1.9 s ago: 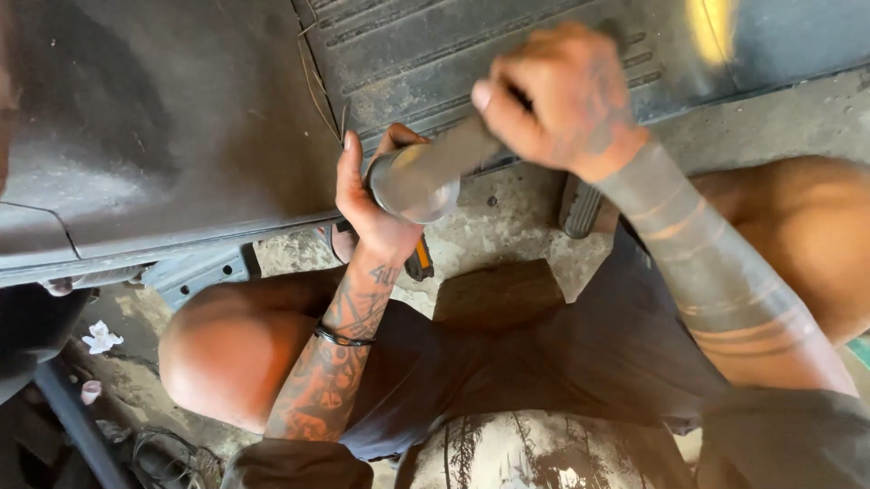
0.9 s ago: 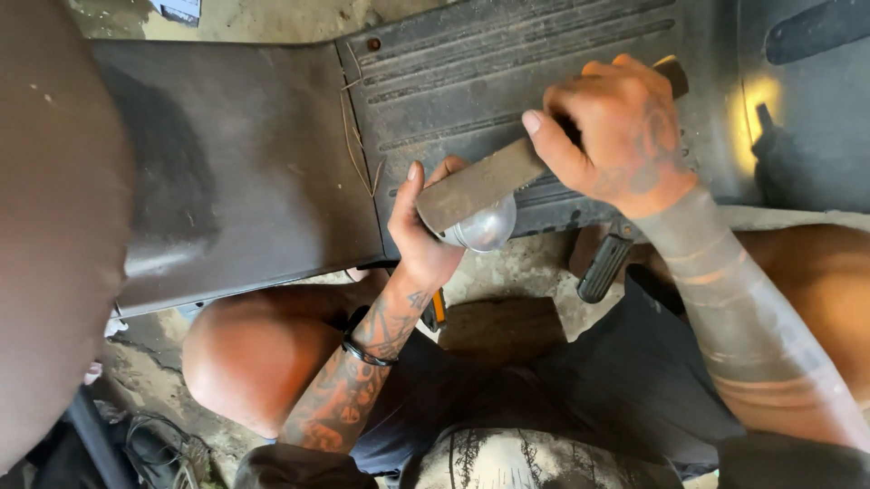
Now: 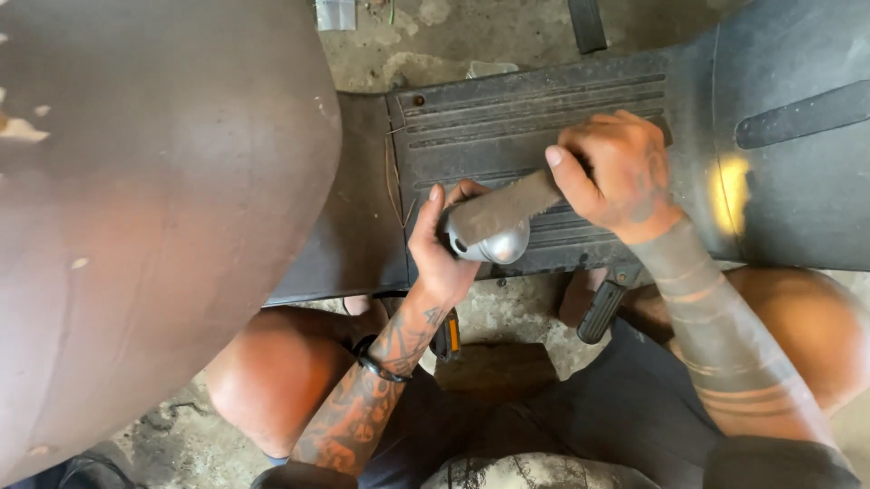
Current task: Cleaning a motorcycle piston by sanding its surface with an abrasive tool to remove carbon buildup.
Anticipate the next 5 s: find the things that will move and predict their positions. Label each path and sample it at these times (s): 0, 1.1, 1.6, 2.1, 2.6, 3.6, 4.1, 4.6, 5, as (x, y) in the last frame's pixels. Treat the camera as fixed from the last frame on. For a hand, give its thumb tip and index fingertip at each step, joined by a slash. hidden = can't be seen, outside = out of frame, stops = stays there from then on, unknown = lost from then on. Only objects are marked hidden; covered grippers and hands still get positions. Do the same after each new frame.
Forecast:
silver metal piston: (487, 231) (478, 222) (504, 216) (517, 186) (519, 184) (518, 179) (506, 180) (519, 180) (521, 184)
flat wooden wire brush: (561, 178) (569, 163) (590, 148) (600, 141) (611, 130) (602, 140) (578, 170) (584, 167) (599, 152)
left hand: (435, 186)/(488, 192) (424, 180)/(476, 184) (482, 218)/(484, 181) (530, 209)/(504, 172) (529, 213)/(502, 158) (531, 201)/(498, 134) (514, 221)/(509, 154) (527, 225)/(521, 151) (524, 225)/(513, 152)
right hand: (548, 151)/(575, 175) (561, 135)/(585, 167) (584, 110)/(610, 160) (592, 103)/(628, 153) (599, 93)/(633, 139) (577, 107)/(626, 160) (526, 151)/(585, 184) (528, 154)/(596, 182) (552, 124)/(606, 166)

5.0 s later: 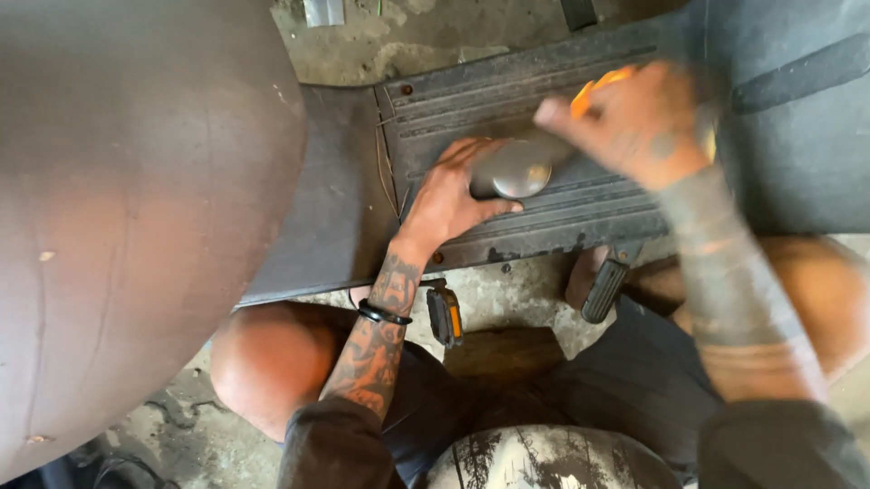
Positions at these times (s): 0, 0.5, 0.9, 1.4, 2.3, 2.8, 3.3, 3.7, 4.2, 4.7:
silver metal piston: (514, 171) (524, 173) (556, 305) (581, 379) (552, 333) (559, 300) (563, 279) (559, 284) (562, 296) (572, 296)
flat wooden wire brush: (589, 133) (582, 176) (658, 241) (687, 331) (666, 262) (682, 237) (647, 267) (684, 234) (679, 237) (645, 279)
left hand: (519, 212)/(505, 139) (530, 226)/(531, 157) (552, 341)/(567, 268) (583, 402)/(588, 346) (562, 351)/(547, 301) (563, 314)/(552, 263) (561, 307)/(561, 251) (562, 305)/(557, 253) (565, 315)/(563, 259) (572, 317)/(571, 264)
right hand: (539, 108)/(598, 147) (548, 155)/(585, 179) (648, 205)/(684, 257) (690, 288)/(729, 357) (650, 229)/(697, 292) (681, 191)/(713, 263) (637, 219)/(683, 272) (685, 194)/(729, 255) (681, 193)/(706, 254) (641, 235)/(686, 283)

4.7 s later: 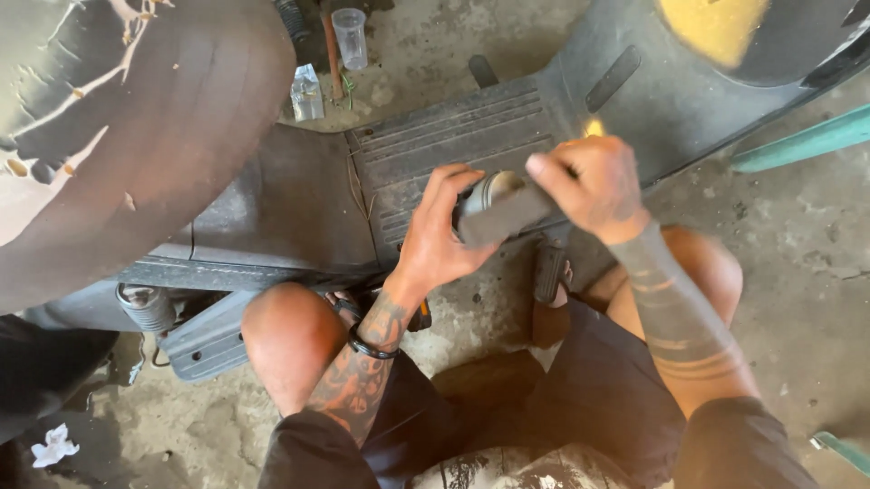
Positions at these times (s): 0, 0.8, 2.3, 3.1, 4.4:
flat wooden wire brush: (546, 194) (548, 198) (577, 173) (566, 171) (581, 157)
left hand: (499, 225)/(483, 170) (500, 224)/(482, 173) (513, 235)/(487, 184) stops
right hand: (532, 158)/(575, 193) (534, 159)/(577, 197) (563, 143)/(585, 182) (556, 139)/(593, 176) (576, 127)/(611, 172)

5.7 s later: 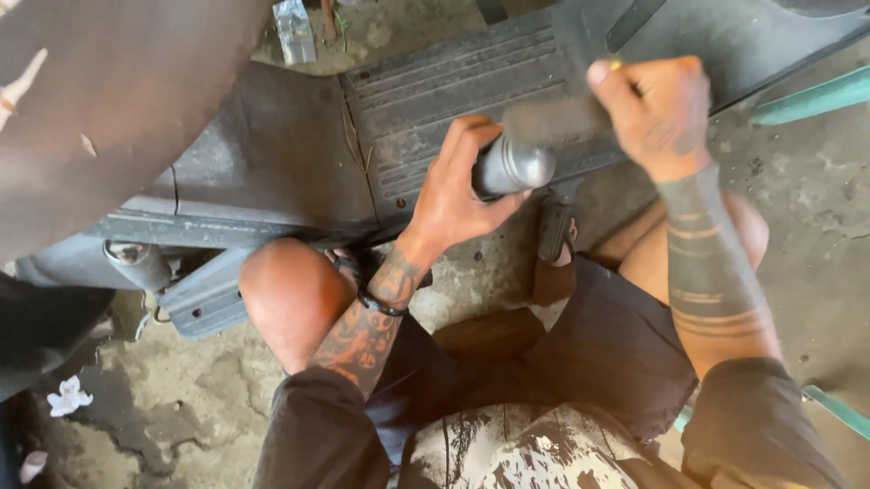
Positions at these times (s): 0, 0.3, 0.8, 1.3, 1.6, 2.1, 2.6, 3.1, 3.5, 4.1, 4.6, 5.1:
flat wooden wire brush: (606, 111) (612, 112) (586, 150) (600, 125) (605, 122) (579, 148) (583, 143) (604, 113) (593, 138) (583, 148) (625, 112) (611, 120)
left hand: (526, 192)/(501, 131) (531, 198)/(507, 136) (532, 202)/(511, 137) (531, 199)/(512, 138) (528, 196)/(510, 137) (524, 194)/(503, 132) (524, 194)/(502, 130) (525, 189)/(496, 129) (524, 188)/(494, 126) (519, 176)/(490, 123) (532, 195)/(492, 131) (531, 196)/(491, 131)
right hand: (593, 66)/(634, 122) (599, 67)/(654, 119) (577, 115)/(606, 150) (589, 87)/(631, 132) (601, 78)/(638, 126) (571, 101)/(610, 143) (581, 95)/(612, 137) (607, 69)/(640, 124) (589, 85)/(624, 137) (581, 98)/(612, 139) (631, 63)/(658, 113) (611, 71)/(632, 123)

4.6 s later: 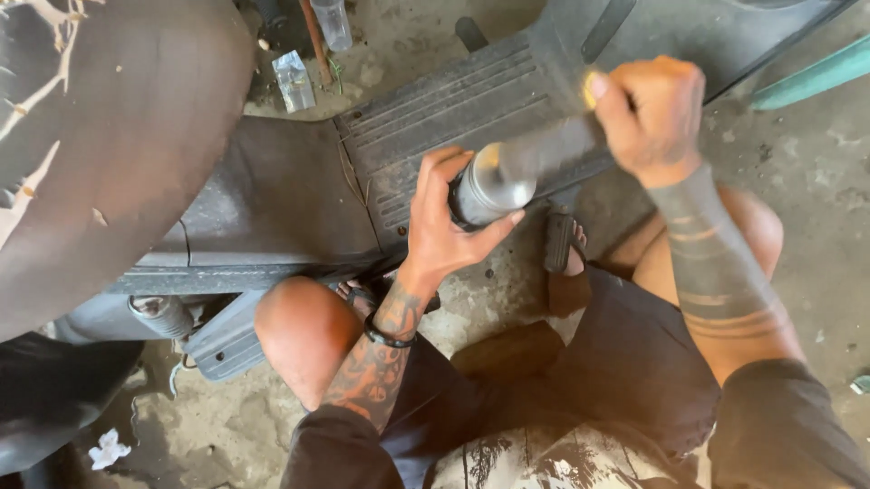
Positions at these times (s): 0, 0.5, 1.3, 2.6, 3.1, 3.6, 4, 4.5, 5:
silver metal piston: (491, 186) (488, 187) (499, 201) (511, 198) (511, 208) (506, 204) (506, 200) stops
flat wooden wire brush: (600, 128) (589, 136) (564, 174) (556, 175) (576, 143) (561, 158) (582, 130) (553, 187) (576, 137)
left hand: (518, 215)/(472, 159) (516, 217)/(470, 159) (520, 223)/(487, 169) (520, 228)/(495, 170) (520, 224)/(494, 180) (517, 219)/(490, 172) stops
right hand: (597, 82)/(633, 125) (580, 91)/(610, 136) (543, 124)/(589, 166) (541, 135)/(576, 168) (568, 107)/(608, 146) (552, 121)/(589, 152) (578, 90)/(620, 133) (531, 145)/(568, 175) (573, 94)/(604, 135)

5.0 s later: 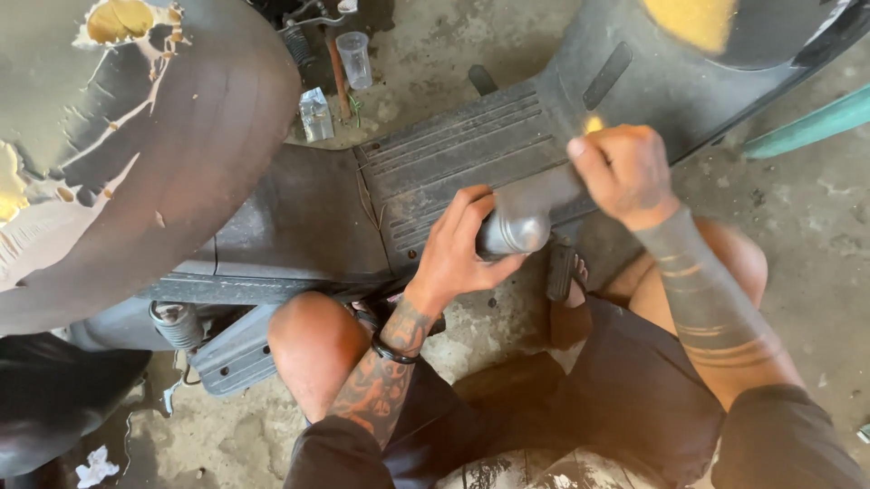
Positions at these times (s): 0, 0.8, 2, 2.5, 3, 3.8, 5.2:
flat wooden wire brush: (579, 178) (557, 221) (579, 177) (562, 199) (569, 207) (577, 177) (567, 217)
left hand: (525, 246)/(499, 202) (519, 244)/(499, 196) (525, 242)/(502, 196) (515, 245)/(496, 196) (504, 244)/(498, 199) (520, 252)/(495, 205) (528, 252)/(495, 194)
right hand: (576, 140)/(604, 177) (539, 182)/(574, 212) (575, 141)/(608, 181) (549, 162)/(587, 185) (555, 162)/(594, 192) (570, 147)/(586, 167) (551, 175)/(582, 209)

